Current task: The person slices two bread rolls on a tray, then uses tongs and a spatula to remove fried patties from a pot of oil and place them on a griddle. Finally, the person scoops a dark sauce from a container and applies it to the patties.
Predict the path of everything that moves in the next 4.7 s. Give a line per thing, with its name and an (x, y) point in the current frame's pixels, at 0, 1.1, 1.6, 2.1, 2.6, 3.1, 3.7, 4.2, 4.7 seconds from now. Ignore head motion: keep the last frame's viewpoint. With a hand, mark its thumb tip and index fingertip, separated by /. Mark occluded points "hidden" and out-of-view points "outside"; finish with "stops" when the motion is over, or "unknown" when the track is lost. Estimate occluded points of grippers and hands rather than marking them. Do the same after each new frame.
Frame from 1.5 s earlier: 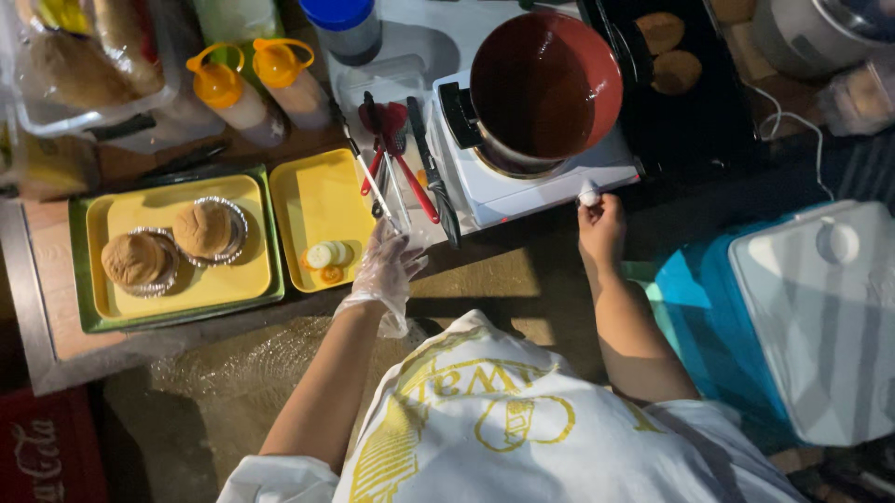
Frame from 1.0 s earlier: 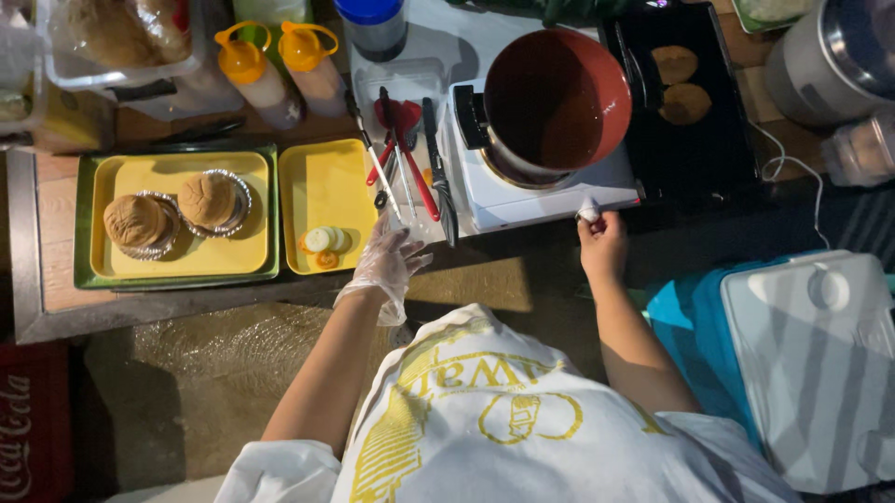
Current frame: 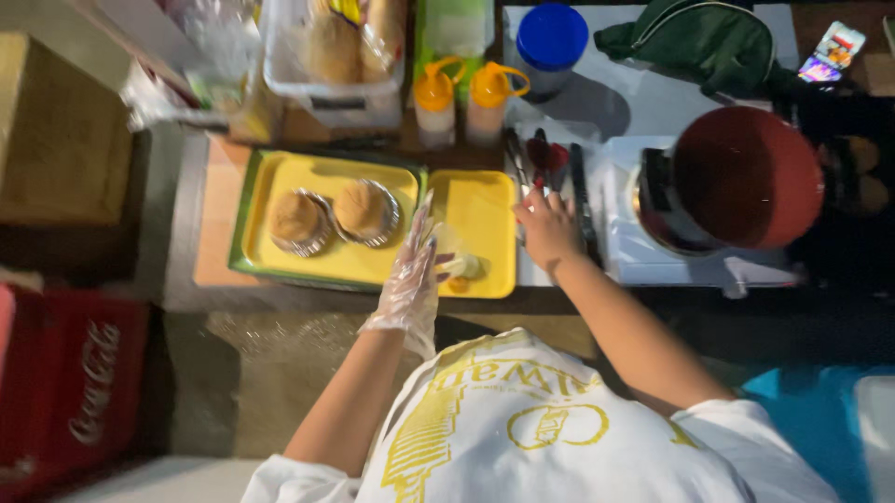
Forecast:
red silicone spatula: (541, 165) (558, 162) (464, 167) (355, 228) (345, 182) (417, 166) (511, 145) hidden hidden
clear plastic sauce container: (545, 78) (545, 78) (545, 78) (545, 78) (584, 39) (424, 188) (416, 236) (383, 203) (381, 201)
round blue lid: (551, 36) (551, 36) (551, 36) (539, 40) outside (432, 133) (382, 194) (338, 146) (326, 130)
left hand: (435, 240)/(421, 206) (482, 217)/(497, 207) (472, 232)/(475, 212) (382, 268)/(386, 259) (372, 219)/(382, 204) (394, 189)/(464, 179) (377, 204)/(447, 199) (337, 191)/(408, 177) (335, 196)/(410, 177)
right hand: (522, 221)/(516, 213) (575, 185)/(575, 167) (562, 39)/outside (523, 76)/outside (587, 40)/outside (421, 215)/(437, 69) (393, 277)/(334, 223) (371, 220)/(288, 108) (318, 201)/(323, 74)

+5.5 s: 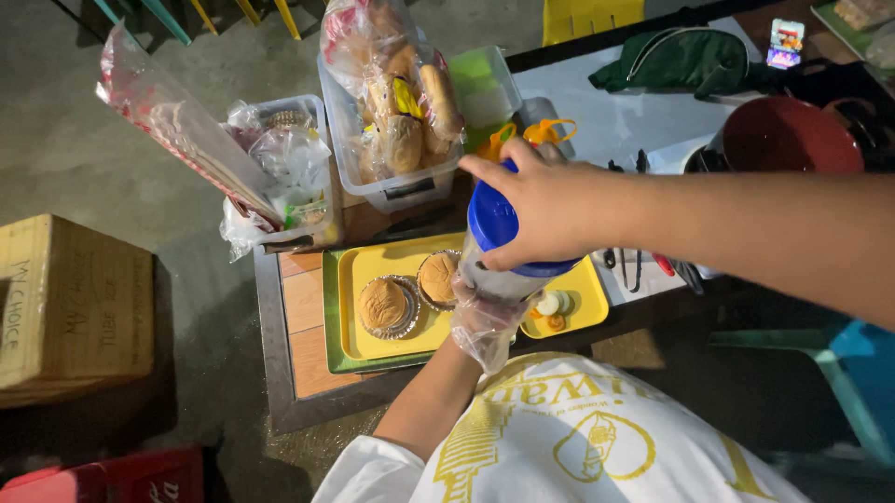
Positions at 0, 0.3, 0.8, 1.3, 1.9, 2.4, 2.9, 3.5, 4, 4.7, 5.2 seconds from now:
red silicone spatula: hidden (535, 144) (489, 143) (507, 156) (501, 158) (506, 186) (545, 164) (666, 195) outside (835, 165) (879, 164)
clear plastic sauce container: (503, 272) (498, 275) (474, 264) (472, 273) (484, 233) (472, 283) (505, 258) (565, 273) hidden hidden hidden
round blue lid: (510, 224) (517, 242) (490, 210) (483, 222) (608, 107) (607, 123) (569, 139) stops
left hand: (455, 278)/(501, 214) (451, 275)/(500, 220) (431, 275)/(478, 226) (455, 255)/(483, 231) (427, 259)/(470, 230) (434, 277)/(475, 250) (477, 251)/(518, 220) (563, 258)/(607, 253) unknown
right hand: (498, 271)/(474, 162) (564, 289)/(465, 255) (484, 269)/(476, 154) (534, 247)/(477, 291) (606, 189)/(651, 47) (587, 120)/(631, 96) (594, 122)/(616, 99) (634, 243)/(604, 233) outside (853, 192)/(840, 180) outside/(893, 167)

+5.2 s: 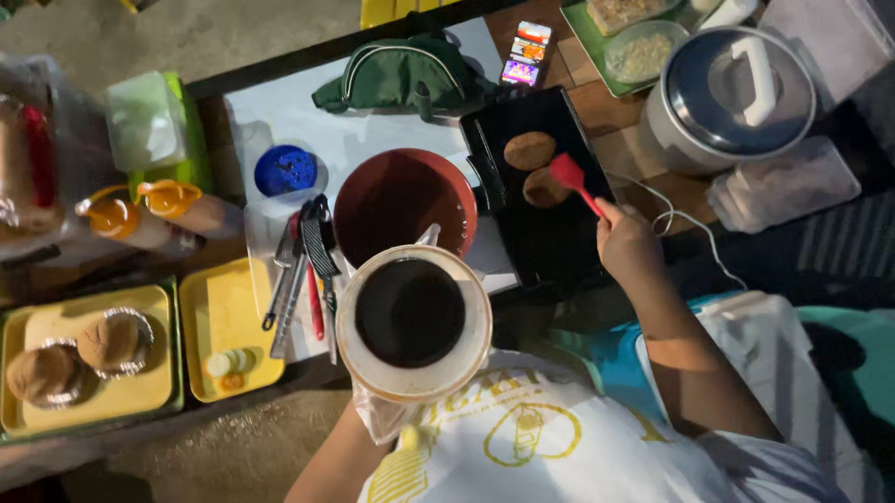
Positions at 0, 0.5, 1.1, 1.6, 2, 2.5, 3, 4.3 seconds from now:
red silicone spatula: (582, 191) (544, 243) (531, 237) (536, 246) (581, 270) (603, 220) (634, 119) (591, 190)
clear plastic sauce container: hidden hidden hidden hidden hidden (507, 235) (512, 170) (364, 208)
right hand: (598, 213)/(595, 196) (641, 243)/(600, 230) (600, 228)/(597, 231) (598, 231)/(598, 231) (626, 260)/(616, 250) (666, 214)/(652, 199) (708, 123)/(693, 110) (619, 225)/(617, 220)

